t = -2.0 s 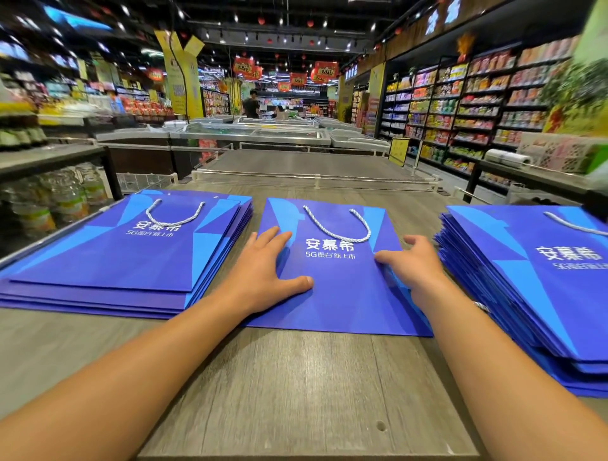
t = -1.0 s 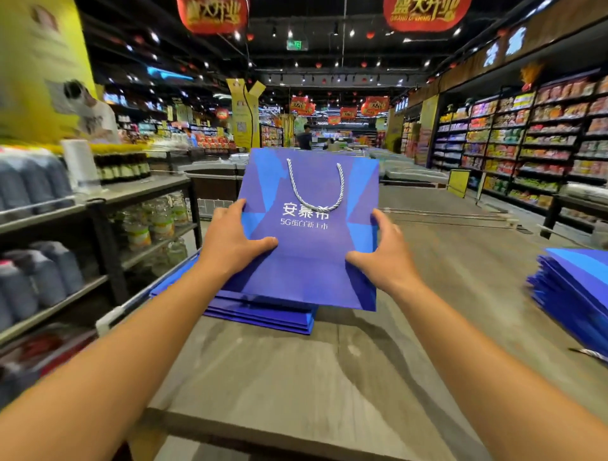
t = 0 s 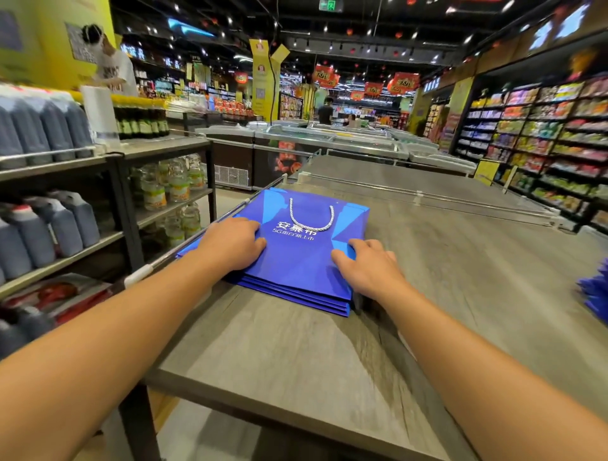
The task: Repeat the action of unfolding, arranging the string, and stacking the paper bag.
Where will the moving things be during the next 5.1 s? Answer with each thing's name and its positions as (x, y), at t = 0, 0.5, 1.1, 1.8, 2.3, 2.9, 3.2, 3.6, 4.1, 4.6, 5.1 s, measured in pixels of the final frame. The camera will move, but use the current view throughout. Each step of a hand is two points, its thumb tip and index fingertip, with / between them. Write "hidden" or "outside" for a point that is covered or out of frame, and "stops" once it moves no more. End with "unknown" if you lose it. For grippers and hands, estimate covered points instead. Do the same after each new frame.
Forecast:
blue paper bag with white rope handles: outside outside outside outside (574, 225) (598, 234) (584, 238) (597, 180) outside (477, 245) (462, 284)
left hand: (265, 236)/(254, 231) (454, 283)/(435, 250) outside/(558, 293) (543, 301)/(550, 289) (477, 284)/(476, 266) (475, 276)/(475, 276) (454, 204)/(420, 155) (431, 191)/(443, 186) (485, 42)/outside (391, 255)/(393, 242) (406, 270)/(404, 267)
right hand: (336, 248)/(352, 239) (563, 308)/(586, 280) outside outside outside outside outside outside outside (543, 298)/(554, 309) (488, 303)/(480, 290)

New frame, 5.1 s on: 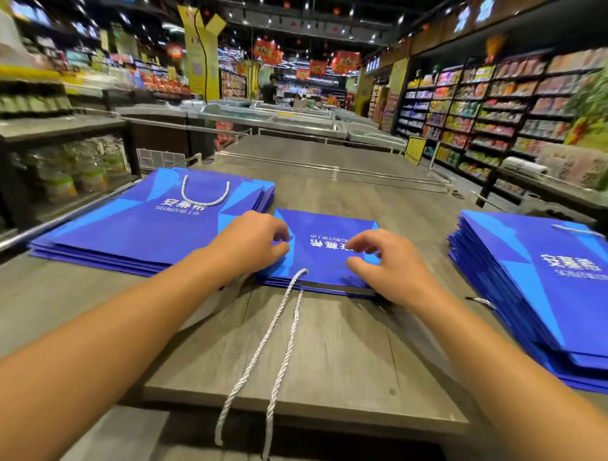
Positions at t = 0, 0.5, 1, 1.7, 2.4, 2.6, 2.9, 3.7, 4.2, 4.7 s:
blue paper bag with white rope handles: (325, 245) (321, 242) (321, 243) (325, 240) (336, 245) (335, 240) stops
left hand: (284, 238)/(286, 235) (269, 225)/(271, 237) (296, 264)/(288, 267) (287, 218)/(287, 223) (341, 284)/(337, 269) (333, 269)/(326, 265) (329, 261)/(324, 264) (325, 248)/(316, 256) (340, 254)/(330, 255) (342, 248)/(332, 262)
right hand: (350, 261)/(346, 250) (276, 264)/(279, 265) (327, 220)/(326, 224) (303, 256)/(304, 260) (355, 249)/(357, 255) (357, 252)/(357, 258) (358, 253)/(358, 259) (352, 265)/(350, 263) (350, 248)/(359, 266) (346, 244)/(347, 260)

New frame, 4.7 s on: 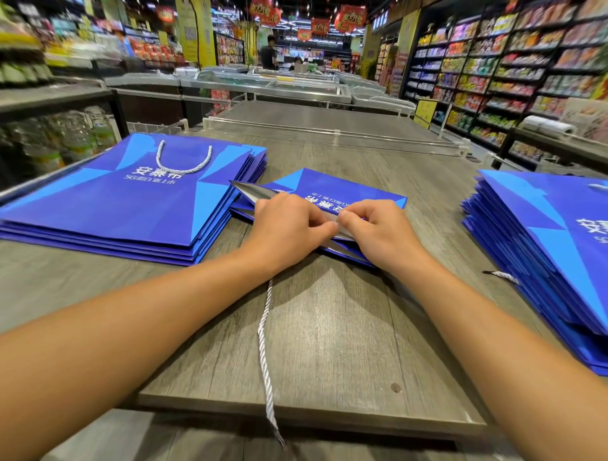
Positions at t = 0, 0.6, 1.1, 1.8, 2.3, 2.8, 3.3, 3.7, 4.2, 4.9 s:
blue paper bag with white rope handles: (330, 203) (329, 198) (341, 220) (375, 244) (369, 233) (366, 236) (342, 215) (350, 203) (398, 154) (309, 116)
left hand: (338, 217)/(327, 234) (332, 243)/(319, 250) (333, 246)/(300, 226) (340, 270)/(327, 231) (338, 254)/(322, 231) (341, 259)/(319, 235) (326, 236)/(296, 237) (328, 236)/(312, 212) (359, 242)/(346, 191) (281, 162)/(293, 156)
right hand: (343, 212)/(344, 231) (361, 208)/(356, 218) (343, 234)/(358, 251) (378, 214)/(376, 209) (380, 215)/(373, 200) (356, 231)/(349, 221) (381, 227)/(404, 219) (404, 205)/(412, 208) (384, 178)/(408, 170) (318, 273)/(324, 267)

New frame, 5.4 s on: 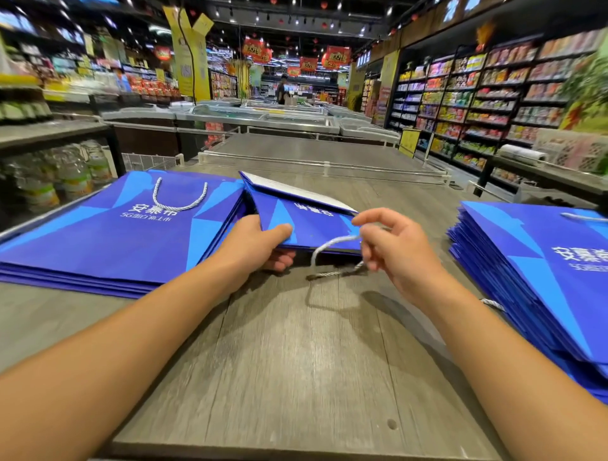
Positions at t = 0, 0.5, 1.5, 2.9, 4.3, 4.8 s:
blue paper bag with white rope handles: (304, 211) (343, 243) (339, 244) (337, 243) (341, 242) (347, 248)
left hand: (288, 228)/(285, 237) (302, 251)/(284, 248) (321, 282)/(320, 262) (320, 254)/(312, 261) (328, 256)/(314, 253) (319, 288)/(319, 260)
right hand: (361, 235)/(356, 229) (390, 211)/(384, 216) (353, 255)/(348, 251) (339, 264)/(323, 263) (329, 257)/(322, 252) (367, 228)/(363, 217)

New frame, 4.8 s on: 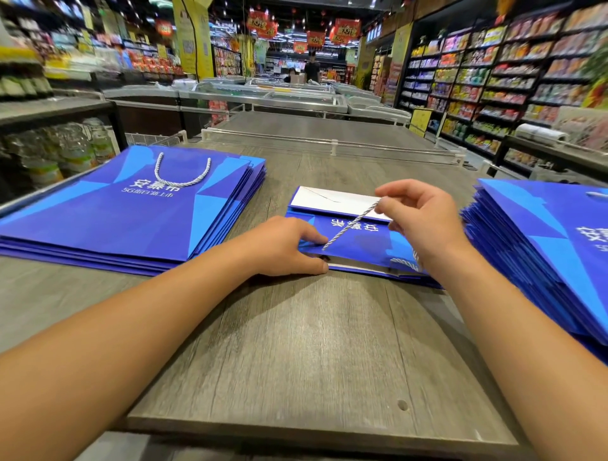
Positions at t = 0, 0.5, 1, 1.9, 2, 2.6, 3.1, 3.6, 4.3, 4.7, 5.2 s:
blue paper bag with white rope handles: (357, 226) (349, 231) (365, 256) (342, 228) (342, 228) (344, 212) (359, 173) (353, 170) (337, 148) (338, 207) (340, 236)
left hand: (327, 268)/(327, 239) (345, 261)/(311, 245) (326, 287)/(331, 245) (323, 244)/(294, 226) (323, 245)/(292, 224) (294, 192)/(291, 188) (281, 166)/(280, 141) (244, 118)/(247, 162) (254, 158)/(253, 141) (279, 206)/(263, 168) (314, 254)/(302, 222)
right hand: (379, 205)/(376, 193) (380, 199)/(373, 199) (381, 212)/(379, 220) (377, 243)/(404, 229) (381, 247)/(405, 232) (416, 224)/(411, 214) (447, 178)/(436, 173) (405, 205)/(404, 195) (406, 196)/(390, 195) (388, 225)/(406, 216) (363, 239)/(378, 215)

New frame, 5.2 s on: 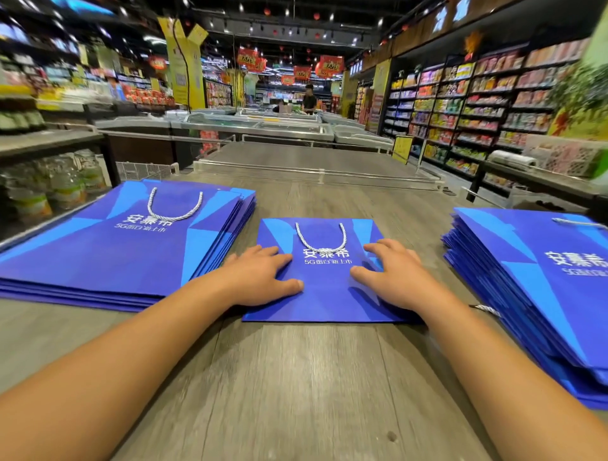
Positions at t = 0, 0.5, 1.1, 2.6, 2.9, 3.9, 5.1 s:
blue paper bag with white rope handles: (328, 265) (330, 286) (332, 286) (245, 197) (196, 210) (176, 222) (176, 222)
blue paper bag with white rope handles: (564, 270) (564, 270) (564, 270) (564, 270) (564, 270) (564, 270) outside
left hand: (303, 284)/(292, 251) (330, 286)/(314, 251) (305, 287)/(281, 251) (138, 192)/(127, 173) (83, 211)/(63, 193) (179, 240)/(170, 217) (490, 294)/(473, 279)
right hand: (350, 267)/(364, 243) (333, 277)/(335, 253) (370, 268)/(382, 253) (265, 227)/(302, 190) (192, 223)/(234, 199) (210, 242)/(239, 222) (533, 326)/(539, 294)

